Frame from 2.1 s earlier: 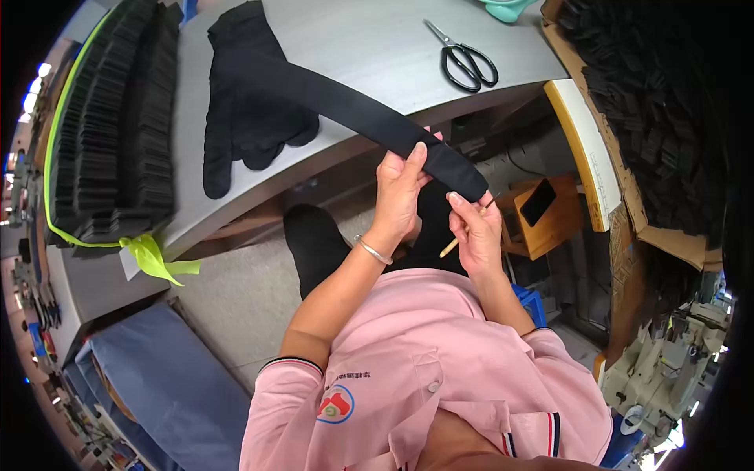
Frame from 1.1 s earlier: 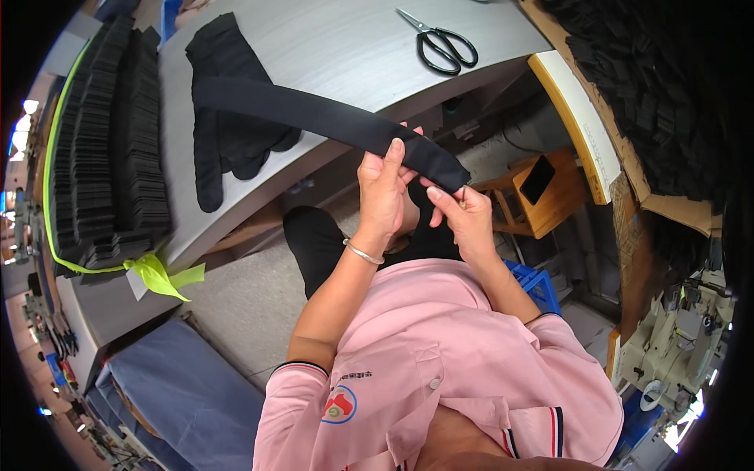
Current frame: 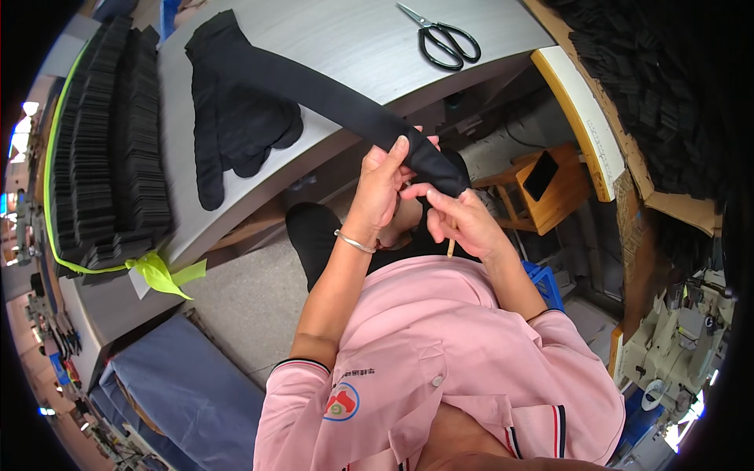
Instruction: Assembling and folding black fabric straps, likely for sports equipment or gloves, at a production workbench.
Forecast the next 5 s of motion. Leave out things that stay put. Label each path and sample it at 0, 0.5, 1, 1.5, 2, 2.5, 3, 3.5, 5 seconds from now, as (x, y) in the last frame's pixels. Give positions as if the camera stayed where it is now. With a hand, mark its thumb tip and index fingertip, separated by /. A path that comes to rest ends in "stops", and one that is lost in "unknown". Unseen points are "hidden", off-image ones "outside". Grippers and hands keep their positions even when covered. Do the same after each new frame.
padded black fabric strap: (358, 112) (368, 117) (370, 113) (347, 107) (347, 111) (357, 104) (368, 111) (377, 104) (373, 115)
wooden-handled awl: (452, 239) (452, 229) (460, 228) (460, 216) (450, 229) (447, 230) (448, 230) (439, 234) (445, 236)
left hand: (402, 138)/(417, 131) (413, 148)/(432, 155) (420, 142)/(432, 153) (386, 123)/(404, 127) (387, 123)/(403, 124) (396, 128)/(411, 125) (404, 135)/(423, 137) (412, 147)/(415, 150) (400, 143)/(412, 142)
right hand: (431, 195)/(414, 201) (441, 181)/(423, 185) (442, 181)/(437, 177) (450, 179)/(456, 169) (432, 185)/(431, 170) (425, 188)/(417, 184) (433, 173)/(417, 184) (433, 179)/(418, 188) (424, 186)/(412, 188)

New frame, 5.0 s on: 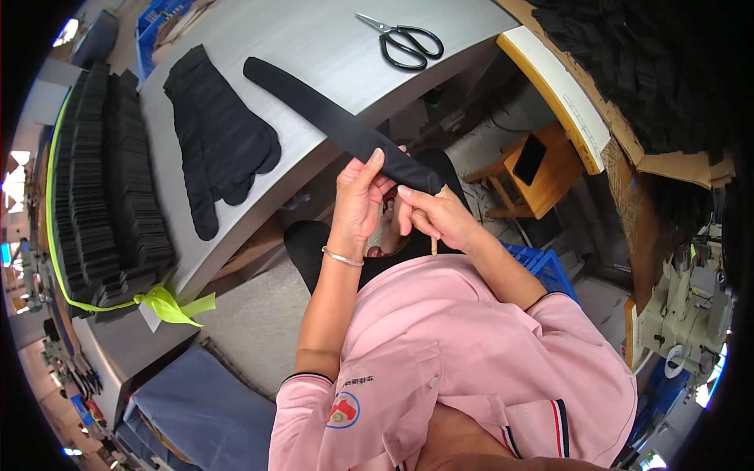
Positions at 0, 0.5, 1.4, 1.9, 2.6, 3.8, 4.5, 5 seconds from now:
padded black fabric strap: (346, 128) (352, 120) (341, 127) (347, 120) (363, 120) (418, 208) (545, 277) hidden
wooden-handled awl: (434, 235) (441, 222) (443, 218) hidden hidden hidden hidden hidden
left hand: (375, 151)/(389, 148) (382, 137)/(390, 137) (412, 164)/(408, 163) (392, 161)/(401, 172) (357, 72)/(328, 54) (368, 168)/(368, 148) (314, 148)/(323, 132) (268, 139)/(258, 134)
right hand: (405, 189)/(394, 192) (418, 172)/(411, 174) (417, 176)/(425, 177) (413, 174)/(424, 185) (427, 189)/(447, 206) (454, 224)/(457, 204) (548, 283)/(550, 290) (488, 185)/(484, 174)

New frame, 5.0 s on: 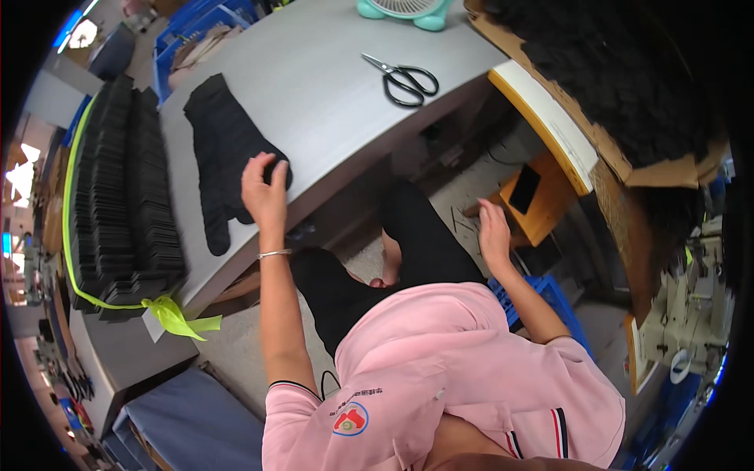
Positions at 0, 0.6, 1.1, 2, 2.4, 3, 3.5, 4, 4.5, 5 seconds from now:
gray foam strip: hidden hidden hidden hidden (653, 92) (639, 97) (673, 83) (691, 102) hidden hidden
flat black fabric sleeve: (251, 130) (251, 130) (251, 130) (279, 110) (278, 110) (279, 109) stops
left hand: (282, 164)/(272, 159) (267, 169)/(267, 165) (273, 167)/(272, 163) (334, 154)/(328, 144) stops
right hand: (484, 211)/(481, 202) (329, 91)/(329, 85) (472, 91)/(469, 74) (659, 76)/(663, 73) (646, 121)/(652, 130) (615, 135)/(629, 130) (667, 136)/(679, 129) (683, 110)/(688, 112) (667, 82)/(680, 92) (647, 57)/(646, 58)

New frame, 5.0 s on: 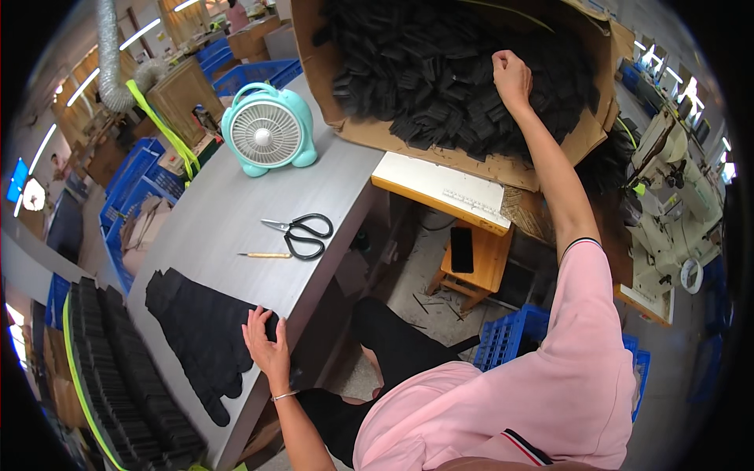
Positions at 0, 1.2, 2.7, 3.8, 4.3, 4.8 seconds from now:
right hand: (495, 56)/(496, 57) (510, 94)/(509, 92) (505, 69)/(507, 72) (496, 123)/(526, 93) (511, 82)/(509, 58) (523, 74)/(527, 58)

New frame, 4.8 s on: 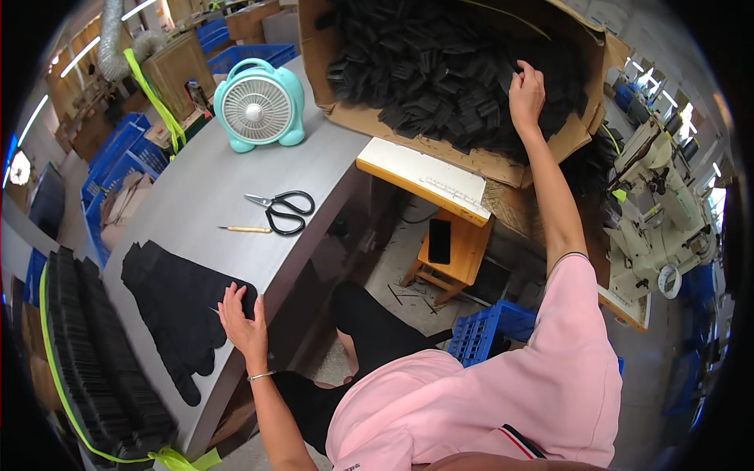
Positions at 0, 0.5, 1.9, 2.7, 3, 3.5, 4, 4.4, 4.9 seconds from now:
gray foam strip: hidden (491, 90) (305, 310) (324, 308) (350, 312) (270, 325) (269, 335) stops
flat black fabric sleeve: (196, 272) (199, 278) (207, 279) (207, 279) (207, 279) (212, 286) stops
left hand: (258, 299)/(243, 291) (251, 303)/(229, 291) (227, 346)/(226, 330) (264, 317)/(251, 310) (234, 321)/(232, 319) (238, 335)/(237, 323) (249, 340)/(242, 331) stops
right hand: (515, 75)/(520, 61) (493, 131)/(502, 119) (265, 350)/(245, 340) (299, 311)/(287, 299) (309, 312)/(291, 303) (254, 328)/(241, 302) (257, 330)/(244, 311) (255, 333)/(251, 323) (255, 333)/(252, 324)

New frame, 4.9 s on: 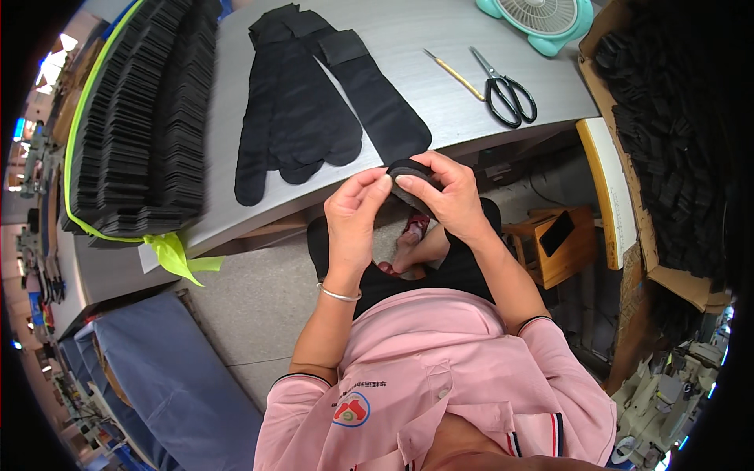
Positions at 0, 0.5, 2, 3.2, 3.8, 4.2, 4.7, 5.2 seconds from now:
gray foam strip: (416, 199) (428, 196) (431, 206) (451, 216) (453, 217) (472, 224) (457, 234) (460, 234)
flat black fabric sleeve: (377, 100) (379, 104) (387, 107) (384, 107) (390, 109) (391, 112) (394, 115) (400, 115)
left hand: (383, 180)/(386, 170) (400, 186)/(405, 185) (417, 186)/(412, 183) (439, 184)/(435, 181) (440, 182)/(435, 181) (445, 186)/(451, 192) (464, 185)/(471, 189) (469, 188)/(477, 196)
right hand: (403, 180)/(405, 169) (413, 196)/(425, 167) (430, 189)/(438, 178) (445, 181)/(448, 179) (451, 177)/(455, 180) (468, 174)/(473, 180) (464, 191)/(481, 181) (463, 192)/(470, 184)

